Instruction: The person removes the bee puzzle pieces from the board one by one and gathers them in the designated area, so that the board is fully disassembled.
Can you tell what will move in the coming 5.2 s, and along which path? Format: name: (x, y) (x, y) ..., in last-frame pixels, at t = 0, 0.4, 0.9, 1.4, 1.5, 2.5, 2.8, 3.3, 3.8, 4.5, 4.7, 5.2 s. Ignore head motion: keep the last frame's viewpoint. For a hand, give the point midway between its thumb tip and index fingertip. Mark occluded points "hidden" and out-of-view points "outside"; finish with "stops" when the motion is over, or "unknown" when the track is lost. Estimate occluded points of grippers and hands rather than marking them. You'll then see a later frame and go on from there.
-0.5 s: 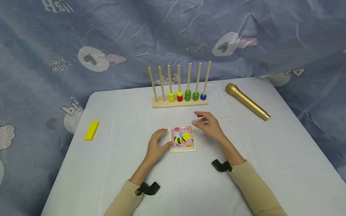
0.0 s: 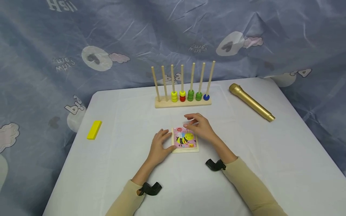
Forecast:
pink corner puzzle piece with red flower: (177, 131) (177, 131) (177, 131) (177, 131) (177, 131) (177, 131) (177, 131) (177, 131) (178, 127) (205, 115) (206, 116) (208, 117)
right hand: (188, 121) (184, 123) (181, 127) (181, 130) (181, 130) (182, 131) (181, 131) (181, 131) (183, 125) (211, 114) (212, 114) (213, 116)

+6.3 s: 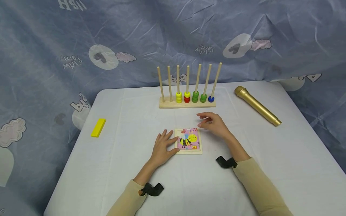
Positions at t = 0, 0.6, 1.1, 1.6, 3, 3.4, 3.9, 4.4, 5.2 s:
pink edge puzzle piece with blue wing tip: (187, 131) (187, 131) (186, 131) (187, 131) (187, 131) (186, 132) (186, 131) (186, 131) (209, 115)
right hand: (202, 120) (192, 128) (191, 129) (191, 130) (191, 132) (192, 131) (191, 129) (192, 130) (215, 112)

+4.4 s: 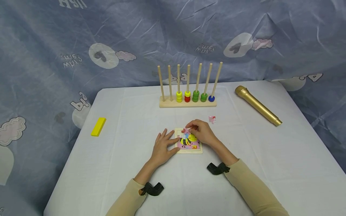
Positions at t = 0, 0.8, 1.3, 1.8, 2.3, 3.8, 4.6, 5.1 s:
pink edge puzzle piece with blue wing tip: (186, 131) (210, 114) (223, 115) (221, 118) stops
right hand: (192, 129) (216, 111) (229, 112) (228, 115) (228, 115) (199, 126) (198, 129) (198, 130)

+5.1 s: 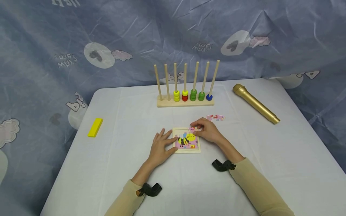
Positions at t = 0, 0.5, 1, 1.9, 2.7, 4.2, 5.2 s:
pink corner puzzle piece with yellow tab: (192, 129) (193, 129) (193, 130) (193, 127) (230, 114) (228, 117) (228, 117)
right hand: (196, 130) (196, 130) (197, 130) (197, 125) (236, 111) (234, 111) (204, 114)

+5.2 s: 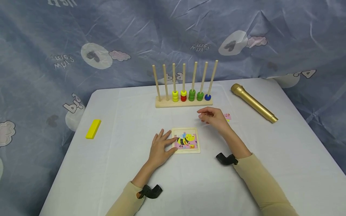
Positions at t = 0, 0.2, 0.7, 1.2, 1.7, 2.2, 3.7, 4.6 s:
right hand: (203, 114) (198, 117) (185, 127) (184, 134) stops

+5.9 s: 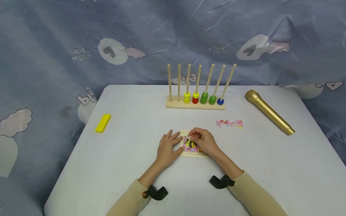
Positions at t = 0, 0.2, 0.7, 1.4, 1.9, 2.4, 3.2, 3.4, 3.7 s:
pink edge puzzle piece with bee tail: (187, 140) (187, 139) (198, 131) (224, 127) (222, 131) stops
right hand: (193, 138) (194, 137) (204, 129) (231, 125) (230, 130) (229, 132) (230, 131) (232, 129) (233, 123)

